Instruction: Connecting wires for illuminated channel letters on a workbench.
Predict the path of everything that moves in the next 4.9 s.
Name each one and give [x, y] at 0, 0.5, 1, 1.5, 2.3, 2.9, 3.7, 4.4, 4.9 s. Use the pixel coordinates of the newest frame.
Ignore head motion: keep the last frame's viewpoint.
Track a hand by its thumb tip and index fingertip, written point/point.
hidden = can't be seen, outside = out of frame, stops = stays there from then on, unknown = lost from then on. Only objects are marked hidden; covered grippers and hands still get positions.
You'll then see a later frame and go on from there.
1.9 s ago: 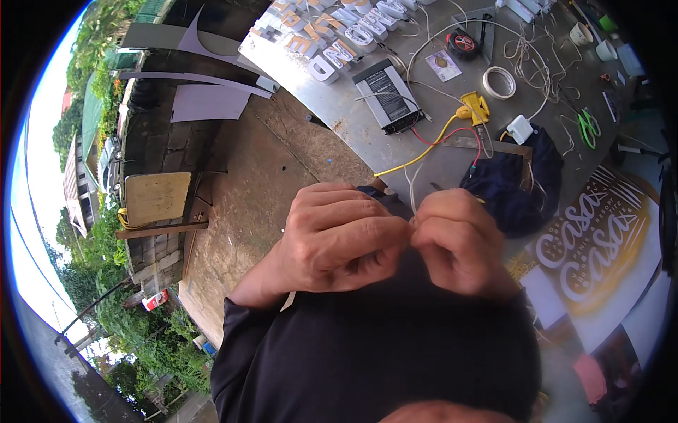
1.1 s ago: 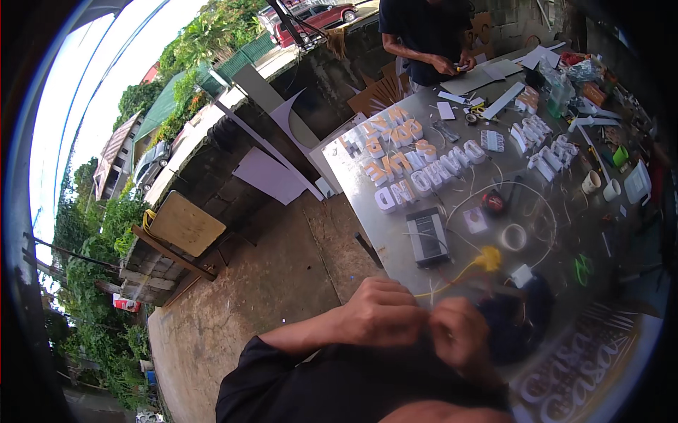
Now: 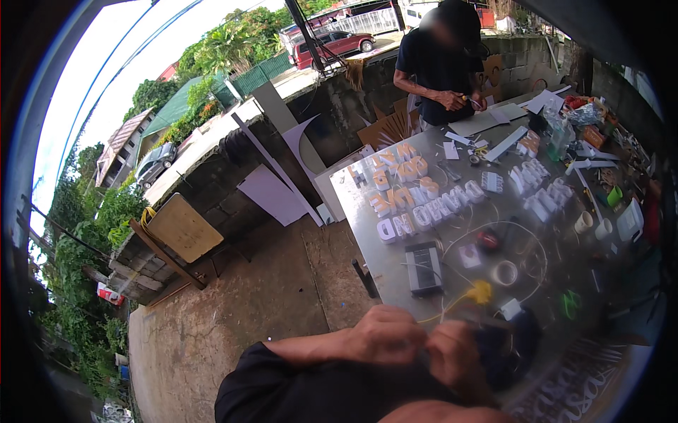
left hand: [417, 339]/[420, 336] [414, 350]/[419, 346] [417, 351]/[421, 348] [419, 344]/[427, 337] [410, 339]/[417, 329] [407, 340]/[413, 333] [389, 307]/[394, 302] [389, 274]/[390, 267] [394, 280]/[393, 275]
right hand: [426, 343]/[430, 340] [426, 354]/[424, 351] [427, 356]/[428, 350] [427, 342]/[434, 341] [421, 336]/[428, 335] [416, 337]/[421, 337] [399, 310]/[396, 303] [396, 284]/[401, 277] [400, 283]/[404, 276]

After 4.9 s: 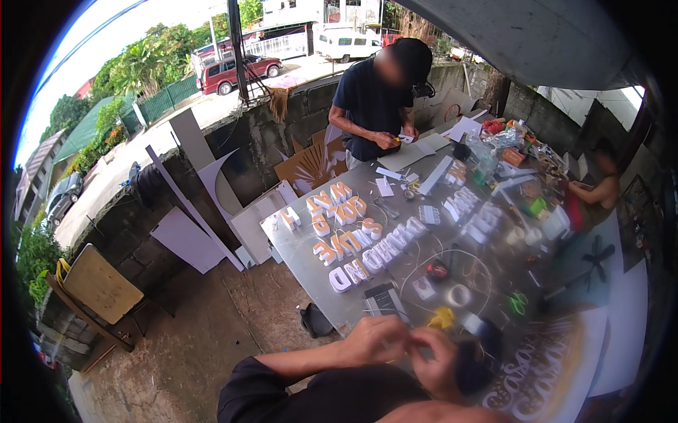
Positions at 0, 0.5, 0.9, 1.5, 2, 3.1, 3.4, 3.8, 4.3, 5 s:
left hand: [402, 340]/[403, 337] [403, 341]/[402, 338] [400, 348]/[399, 347] [394, 341]/[397, 337] [398, 355]/[404, 346] [383, 358]/[393, 350] [391, 360]/[399, 351] [392, 358]/[402, 350] [389, 355]/[395, 346] [400, 336]/[405, 331]
right hand: [408, 341]/[413, 335] [410, 343]/[415, 338] [404, 351]/[407, 346] [404, 343]/[401, 344] [408, 353]/[403, 353] [396, 356]/[398, 358] [398, 354]/[400, 357] [399, 355]/[399, 355] [398, 353]/[398, 353] [407, 339]/[408, 343]

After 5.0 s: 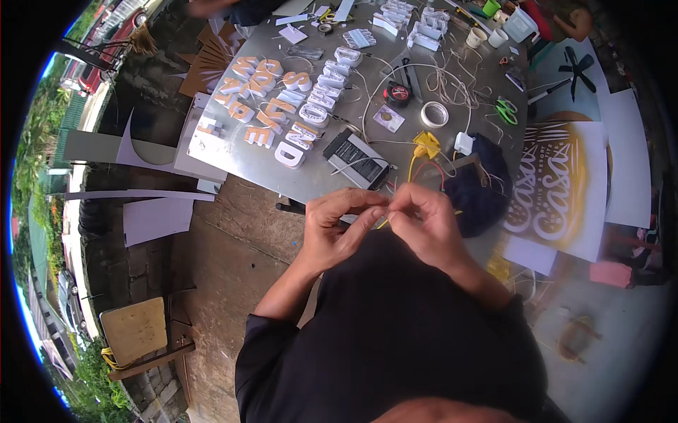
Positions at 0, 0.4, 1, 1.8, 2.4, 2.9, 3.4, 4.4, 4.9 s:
thin white two-strand wire: [388, 206] [387, 223] [380, 227] [390, 208] [401, 211] [417, 214] [425, 217] [413, 209] [404, 225]
left hand: [380, 212]/[383, 203] [373, 225]/[379, 219] [369, 228]/[364, 224] [384, 218]/[384, 207] [400, 216]/[399, 217] [408, 215]/[411, 216] [428, 225]/[426, 221] [408, 201]/[411, 187] [400, 199]/[404, 195]
right hand: [390, 214]/[394, 218] [392, 228]/[398, 229] [394, 231]/[400, 232] [406, 215]/[405, 219] [409, 211]/[410, 203] [428, 208]/[425, 210] [431, 214]/[426, 213] [432, 209]/[427, 210] [411, 231]/[407, 229]

